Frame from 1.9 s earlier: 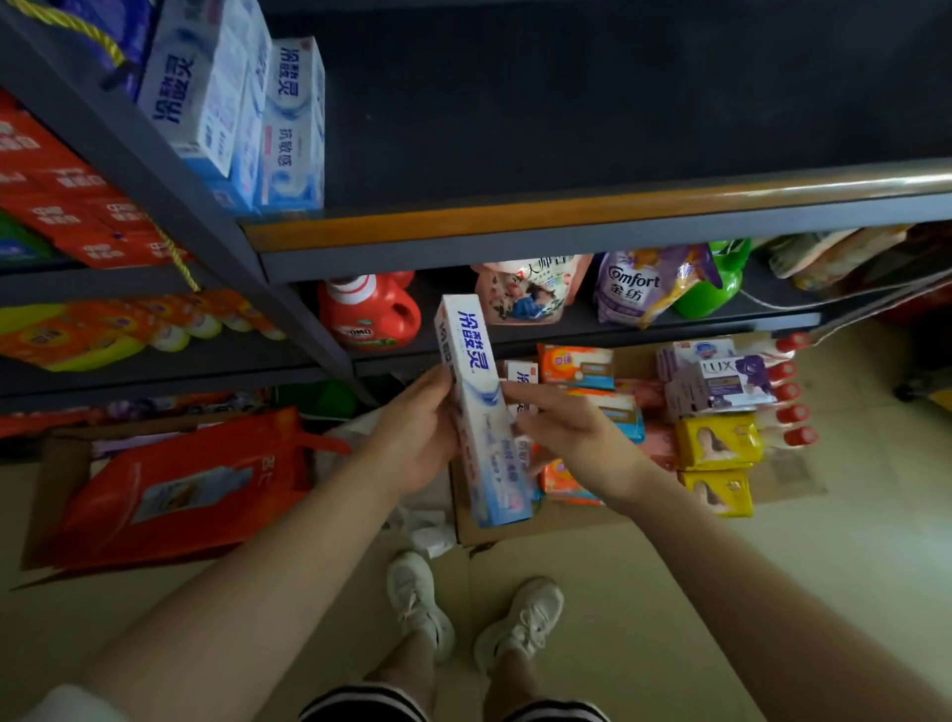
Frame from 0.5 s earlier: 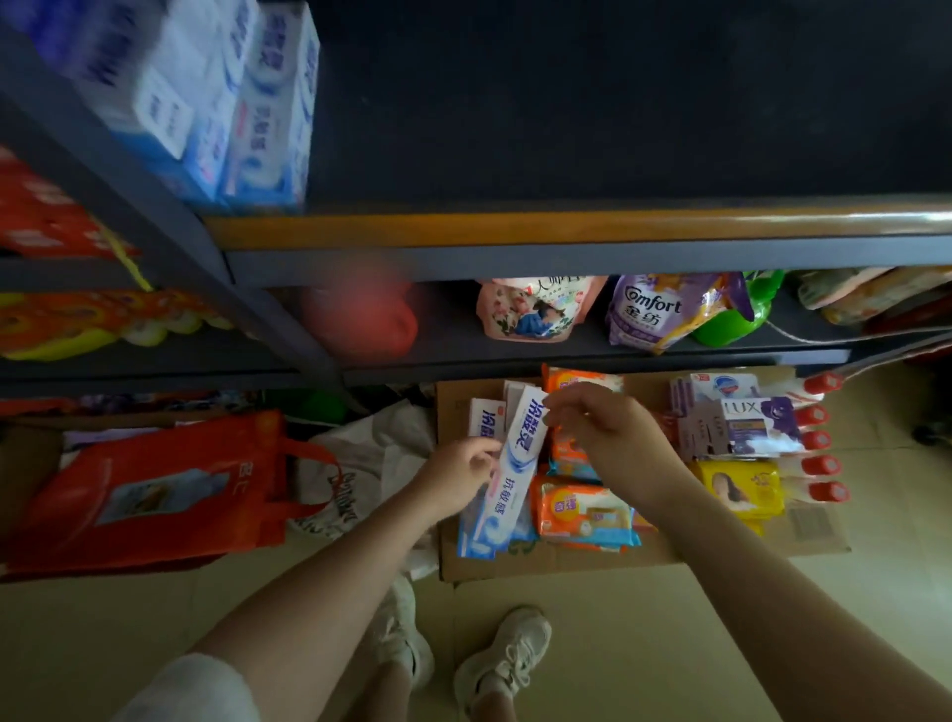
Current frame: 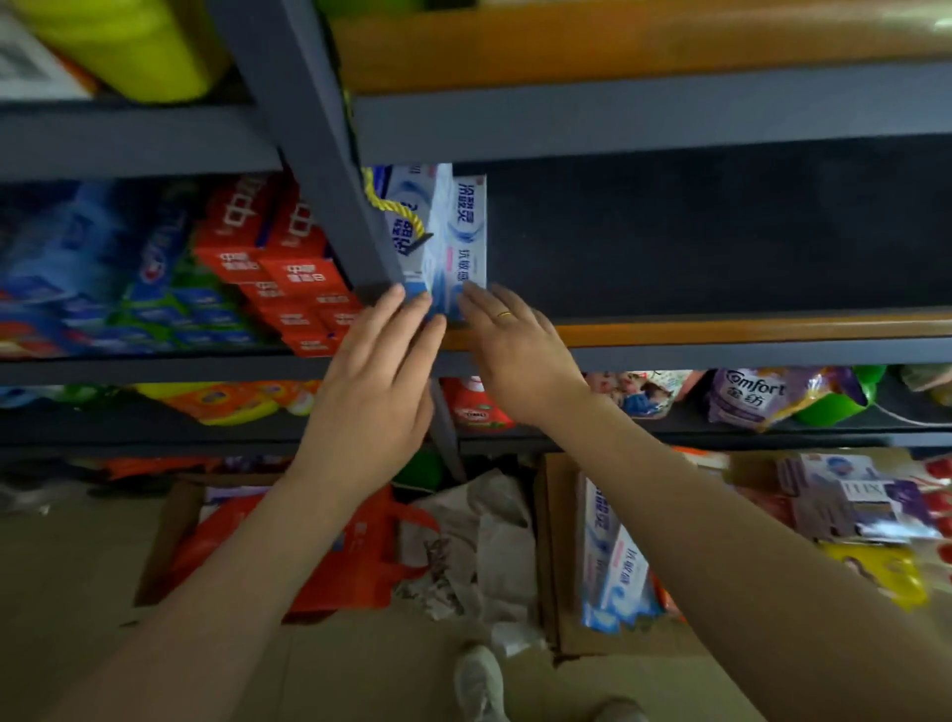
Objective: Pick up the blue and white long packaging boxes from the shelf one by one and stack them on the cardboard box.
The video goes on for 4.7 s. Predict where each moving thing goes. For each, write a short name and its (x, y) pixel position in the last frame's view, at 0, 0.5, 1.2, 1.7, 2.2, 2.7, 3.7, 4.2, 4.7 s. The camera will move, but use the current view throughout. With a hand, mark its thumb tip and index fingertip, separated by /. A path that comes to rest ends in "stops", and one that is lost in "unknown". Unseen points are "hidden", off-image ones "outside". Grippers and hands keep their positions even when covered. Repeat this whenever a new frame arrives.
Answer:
blue and white toothpaste box: (466, 246) (507, 245) (543, 339) (607, 448) (624, 541) (647, 552) (627, 573) stops
blue and white toothpaste box with torn end: (412, 220) (412, 220) (412, 220) (412, 220) (412, 220) (412, 220) (412, 220) (434, 234) (553, 403)
left hand: (418, 370)/(426, 314) (419, 373)/(418, 301) (571, 386)/(555, 354) (603, 463)/(599, 420) (600, 494)/(623, 496) (632, 524)/(628, 513) (411, 376)/(393, 303) (420, 382)/(410, 316) (546, 405)/(548, 389)
right hand: (473, 346)/(460, 290) (517, 295)/(539, 281) (573, 454)/(582, 404) (589, 533)/(602, 474) (693, 514)/(669, 490) (719, 531)/(701, 529) (452, 297)/(416, 243) (436, 232)/(470, 232) (579, 499)/(584, 455)

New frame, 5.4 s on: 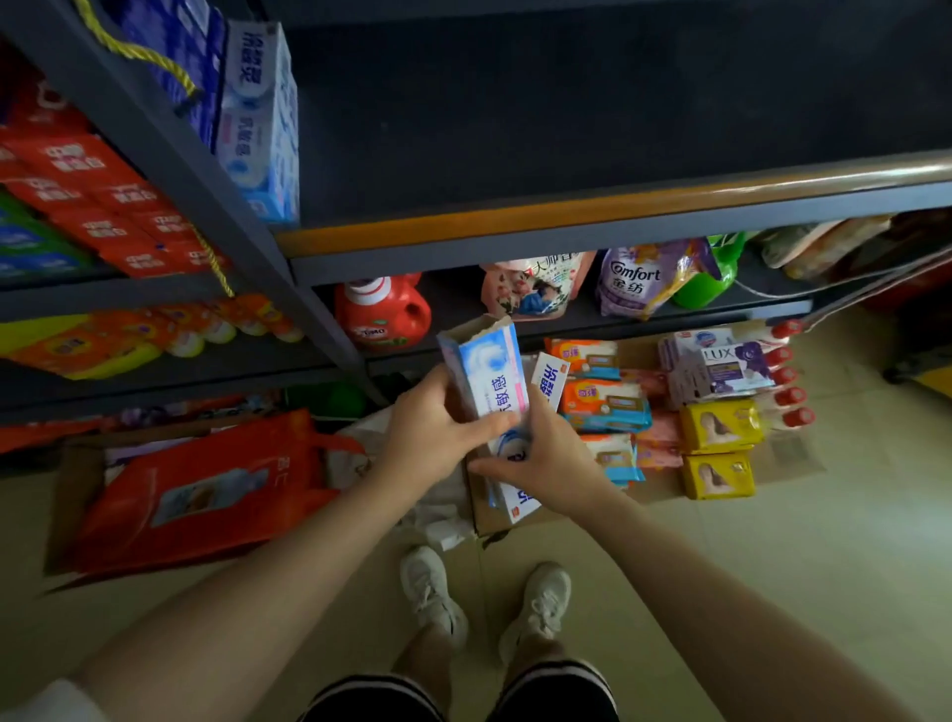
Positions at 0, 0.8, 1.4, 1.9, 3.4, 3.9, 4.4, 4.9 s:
blue and white toothpaste box with torn end: (498, 417) (272, 651) outside outside outside outside outside hidden
left hand: (520, 416)/(483, 371) outside outside outside outside outside outside outside
right hand: (468, 458)/(495, 396) outside/(238, 638) outside outside outside outside outside outside

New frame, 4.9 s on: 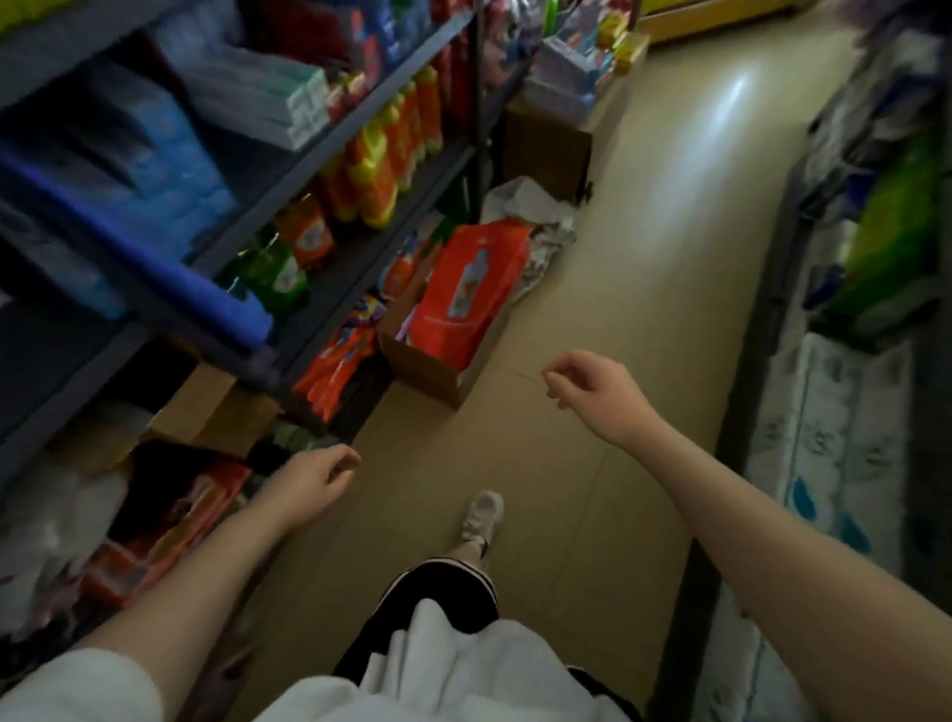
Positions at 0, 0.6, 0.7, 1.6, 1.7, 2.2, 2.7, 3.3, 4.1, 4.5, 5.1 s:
left hand: (352, 473)/(360, 462) (647, 112)/(651, 109) (641, 100)/(642, 100) outside outside outside outside outside outside stops
right hand: (549, 378)/(546, 381) (746, 154)/(746, 162) (744, 108)/(742, 117) outside outside outside outside outside outside outside outside

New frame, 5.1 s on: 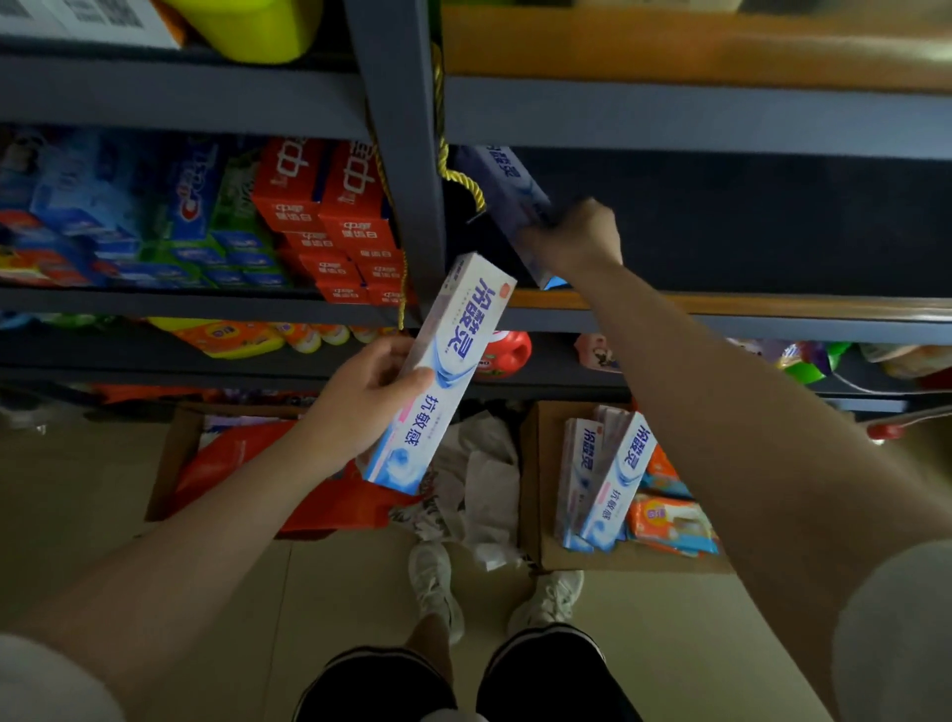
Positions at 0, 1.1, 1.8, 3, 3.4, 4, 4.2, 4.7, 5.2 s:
blue and white toothpaste box: (439, 374) (461, 402) (530, 460) (365, 545) outside outside outside outside outside
blue and white toothpaste box: (513, 208) (583, 383) (644, 472) hidden hidden hidden hidden hidden hidden
left hand: (437, 376)/(432, 352) (450, 399)/(446, 374) (518, 465)/(519, 439) (261, 673)/(255, 636) outside outside outside outside outside
right hand: (517, 219)/(547, 234) (618, 437)/(639, 412) (634, 495)/(625, 499) (332, 526)/(346, 512) outside outside outside outside outside

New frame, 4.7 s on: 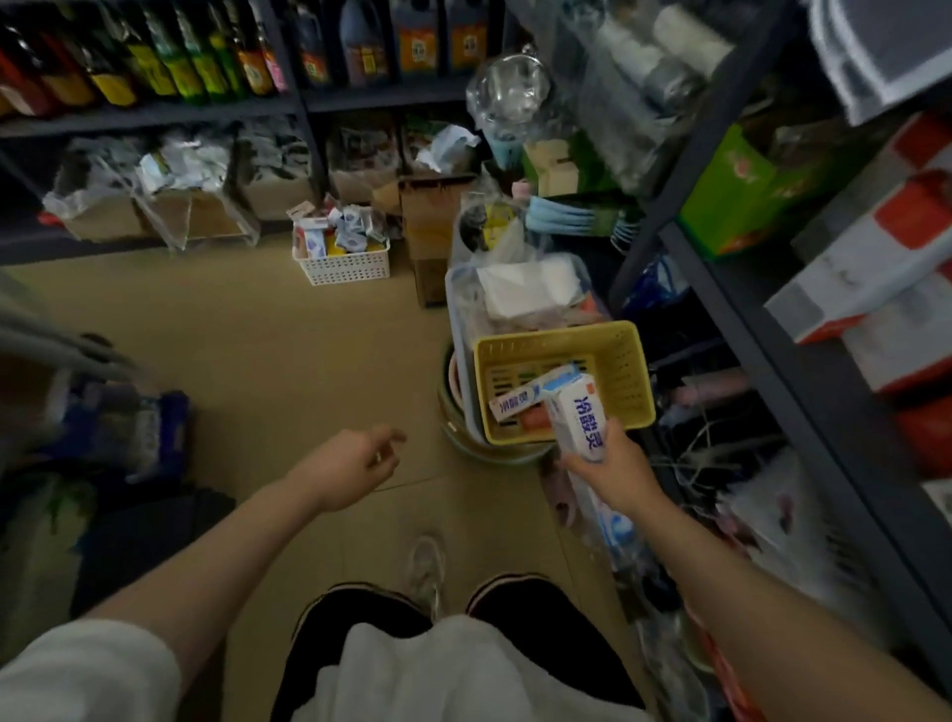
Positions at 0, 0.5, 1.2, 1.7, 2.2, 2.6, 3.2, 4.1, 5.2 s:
blue and white toothpaste box: (592, 454) (547, 395) (549, 398) (549, 398) hidden hidden hidden hidden hidden
left hand: (398, 454)/(406, 436) (472, 322)/(479, 319) (469, 327)/(482, 326) (568, 537)/(590, 546) outside unknown
right hand: (559, 452)/(584, 434) (538, 374)/(540, 391) (589, 385)/(582, 386) outside outside unknown

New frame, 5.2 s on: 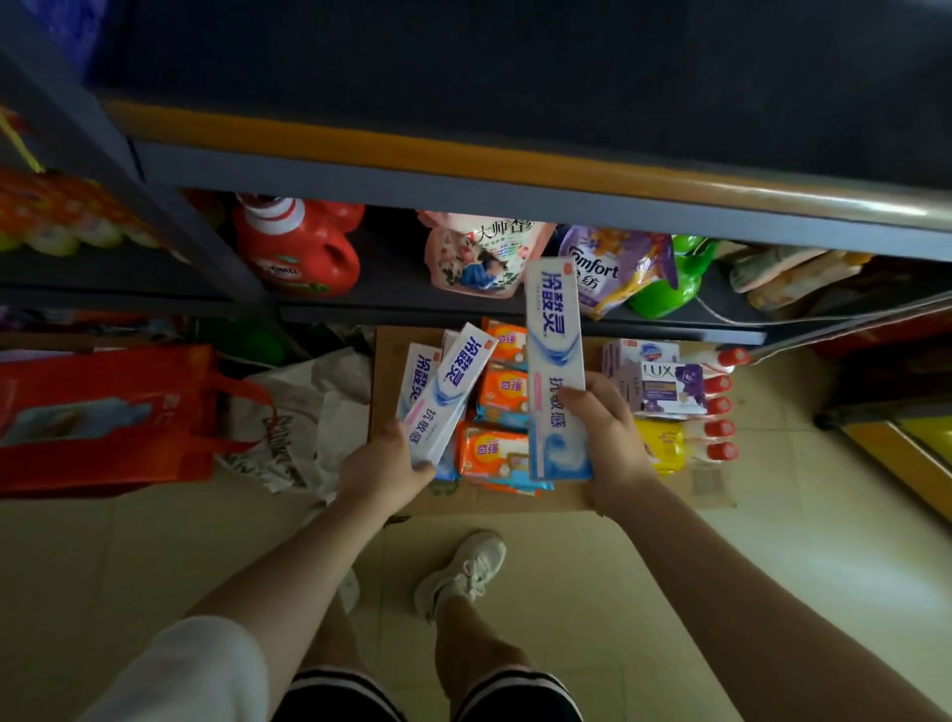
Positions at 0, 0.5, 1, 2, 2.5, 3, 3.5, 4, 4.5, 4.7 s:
blue and white toothpaste box: hidden (439, 407) (439, 407) (439, 407) (439, 407) (439, 407) (438, 408) (439, 399) (459, 358) (420, 321)
blue and white toothpaste box: (449, 395) (250, 190) outside outside outside outside outside stops
blue and white toothpaste box: (556, 368) (466, 147) outside (350, 3) outside (222, 11) stops
blue and white toothpaste box: (416, 387) (416, 387) (416, 387) (416, 387) (416, 387) (416, 387) (416, 387) (411, 413) (401, 395) (334, 365)
left hand: (431, 453)/(399, 427) (264, 344)/(217, 287) (233, 35)/outside (288, 67)/outside (210, 97)/(211, 60) (193, 135)/(192, 50) (325, 374)/(345, 316) (402, 482)/(390, 451) (397, 457)/(367, 431) (302, 443)/(281, 396)
right hand: (546, 389)/(552, 382) (462, 179)/(461, 168) outside/(357, 17) (388, 61)/(391, 36) (278, 60)/(285, 60) (281, 46)/(283, 55) (438, 404)/(455, 419) (415, 425)/(455, 416) (462, 384)/(468, 363) (439, 344)/(434, 312)

